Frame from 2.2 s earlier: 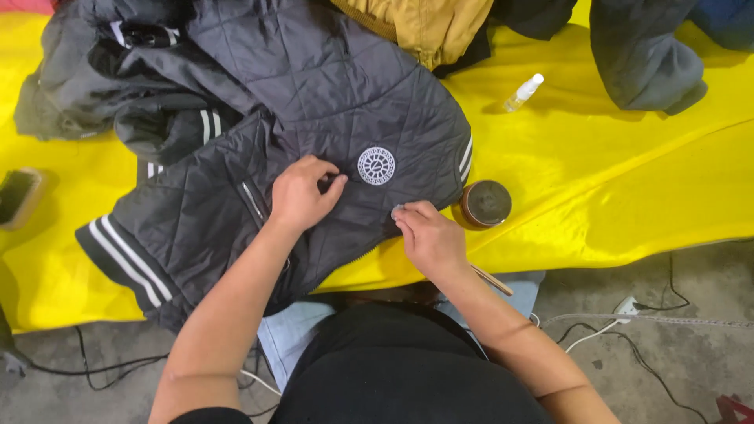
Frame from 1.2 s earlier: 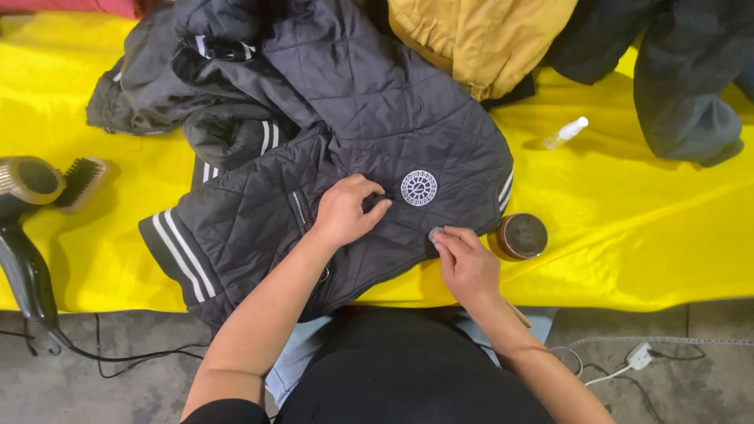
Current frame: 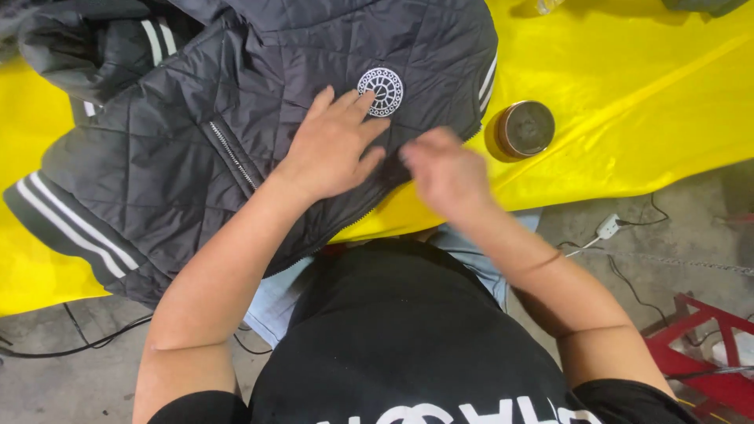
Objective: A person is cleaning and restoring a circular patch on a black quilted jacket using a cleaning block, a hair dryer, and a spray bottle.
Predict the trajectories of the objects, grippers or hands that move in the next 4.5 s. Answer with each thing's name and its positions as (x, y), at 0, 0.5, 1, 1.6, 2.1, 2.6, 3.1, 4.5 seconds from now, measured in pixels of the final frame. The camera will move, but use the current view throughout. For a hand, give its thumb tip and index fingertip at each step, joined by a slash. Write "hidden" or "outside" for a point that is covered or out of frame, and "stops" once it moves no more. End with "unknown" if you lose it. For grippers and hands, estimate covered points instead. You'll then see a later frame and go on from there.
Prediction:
wooden stick with a grey cloth-wrapped tip: (406, 154) (379, 182) (377, 182) (413, 164) (438, 141) (430, 144) (431, 149) (420, 159)
left hand: (382, 151)/(387, 123) (391, 144)/(400, 108) stops
right hand: (410, 160)/(404, 156) (391, 195)/(378, 185) (387, 193)/(374, 187) (416, 170)/(412, 164) (438, 148)/(433, 136) (432, 155)/(428, 145) (426, 158)/(423, 136) (422, 163)/(421, 159)

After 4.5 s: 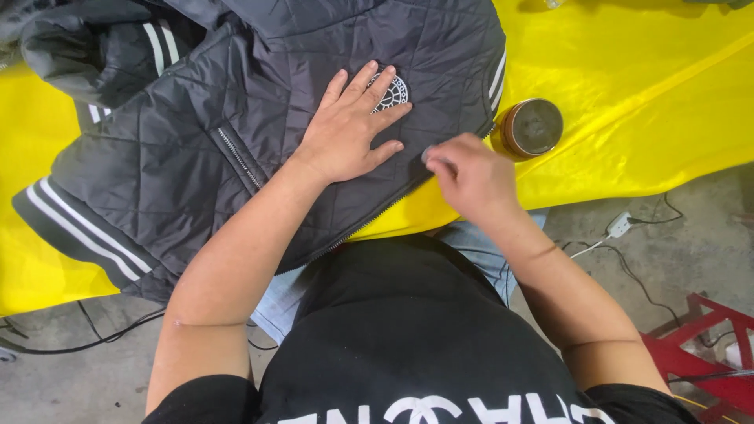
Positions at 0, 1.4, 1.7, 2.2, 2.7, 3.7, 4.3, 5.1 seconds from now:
wooden stick with a grey cloth-wrapped tip: (429, 157) (397, 192) (398, 193) (399, 186) (549, 118) (542, 127) (536, 128) (403, 201)
left hand: (400, 144)/(408, 105) (375, 230)/(385, 213) (370, 229)/(378, 219) (370, 229)/(375, 220) (369, 224)/(375, 224) (370, 228)/(376, 222) (374, 229)/(377, 223) (376, 226)/(380, 218)
right hand: (431, 161)/(429, 157) (399, 201)/(392, 196) (399, 199)/(394, 196) (402, 191)/(395, 186) (542, 119)/(548, 111) (535, 129)/(535, 120) (532, 128)/(531, 117) (403, 207)/(401, 198)

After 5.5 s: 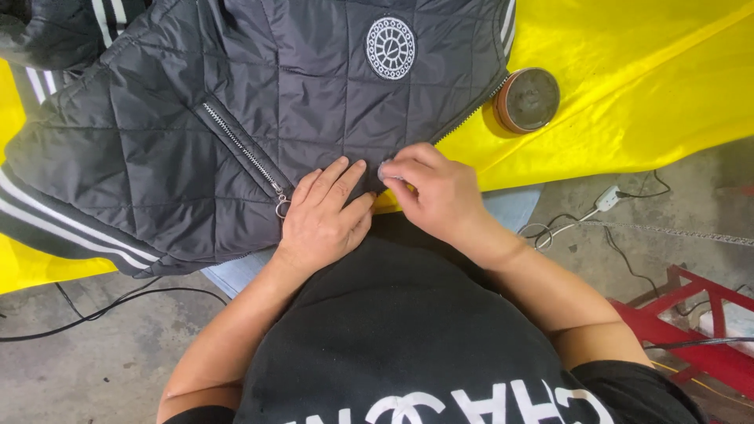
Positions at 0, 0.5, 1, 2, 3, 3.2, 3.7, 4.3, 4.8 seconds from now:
wooden stick with a grey cloth-wrapped tip: (385, 171) (385, 174) (388, 166) (424, 137) (403, 154) (393, 160) (427, 120) (415, 154) (404, 156)
right hand: (385, 180)/(384, 171) (385, 180)/(381, 170) (388, 171)/(385, 161) (425, 140)/(424, 131) (404, 157)/(399, 152) (395, 162)/(390, 159) (426, 126)/(424, 115) (415, 161)/(412, 151) (405, 165)/(397, 155)

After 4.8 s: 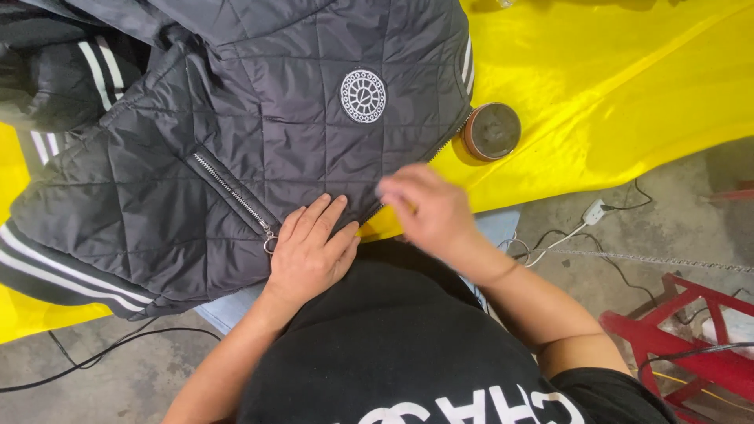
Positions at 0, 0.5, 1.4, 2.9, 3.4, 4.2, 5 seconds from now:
wooden stick with a grey cloth-wrapped tip: (384, 190) (369, 203) (372, 197) (360, 182) (361, 185) (363, 193) (353, 191)
left hand: (356, 233)/(356, 225) (359, 231)/(360, 211) (362, 235)/(363, 208) (344, 180)/(348, 158) (349, 184)/(350, 161) (364, 202)/(361, 174) (353, 201)/(349, 169)
right hand: (386, 198)/(378, 189) (367, 210)/(364, 202) (373, 202)/(367, 193) (380, 221)/(374, 204) (397, 208)/(377, 190) (387, 204)/(378, 196) (376, 208)/(368, 202)

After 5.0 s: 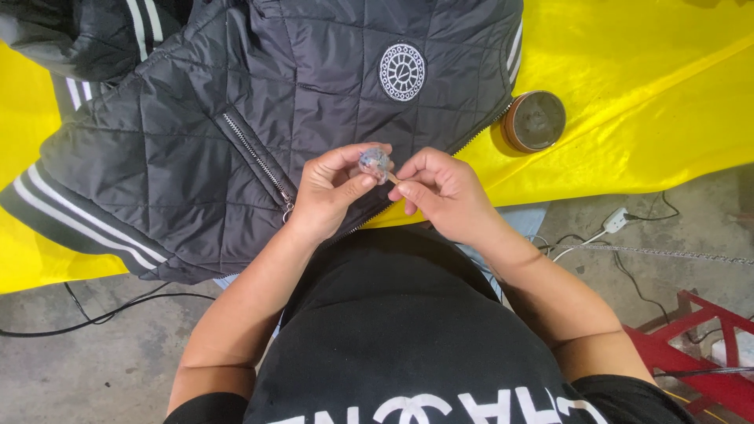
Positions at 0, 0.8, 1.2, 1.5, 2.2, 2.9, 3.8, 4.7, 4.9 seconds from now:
wooden stick with a grey cloth-wrapped tip: (379, 166) (371, 163) (380, 163) (370, 163) (380, 166) (383, 163) (394, 173) (412, 179) (479, 131)
left hand: (378, 177)/(377, 143) (366, 163)/(362, 133) (373, 165)/(373, 145) (361, 160)/(359, 138) (383, 173)/(376, 138) (376, 167)/(372, 140) (392, 178)/(392, 157) (393, 184)/(396, 171) (393, 183)/(397, 170)
right hand: (401, 187)/(393, 180) (416, 204)/(396, 176) (417, 198)/(396, 173) (397, 204)/(381, 176) (405, 195)/(388, 177) (408, 187)/(391, 146) (409, 177)/(395, 155) (401, 184)/(402, 167) (472, 134)/(478, 117)

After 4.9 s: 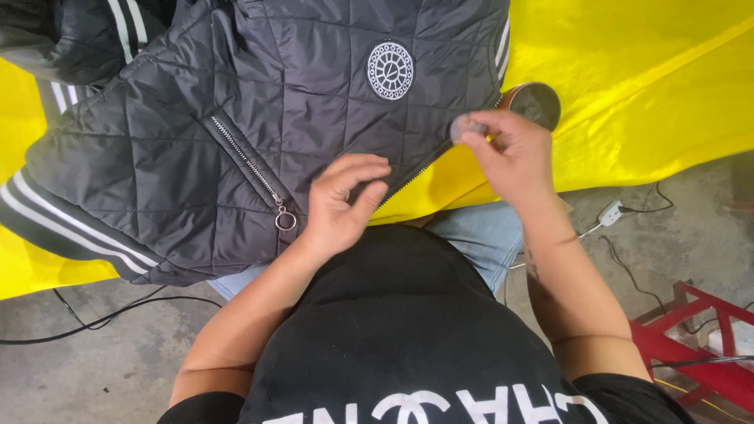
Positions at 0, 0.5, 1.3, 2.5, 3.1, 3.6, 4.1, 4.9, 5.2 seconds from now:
wooden stick with a grey cloth-wrapped tip: (469, 128) (423, 145) (540, 106) (542, 103) (542, 104) (444, 146) (410, 160) (449, 132) (421, 158)
left hand: (384, 182)/(388, 169) (388, 195)/(391, 187) (390, 199)/(386, 197) stops
right hand: (462, 132)/(468, 114) (420, 154)/(417, 139) (533, 110)/(539, 96) (538, 105)/(535, 95) (534, 106)/(540, 93) (442, 151)/(437, 137) (405, 170)/(402, 153) (443, 142)/(447, 125) (421, 168)/(414, 154)

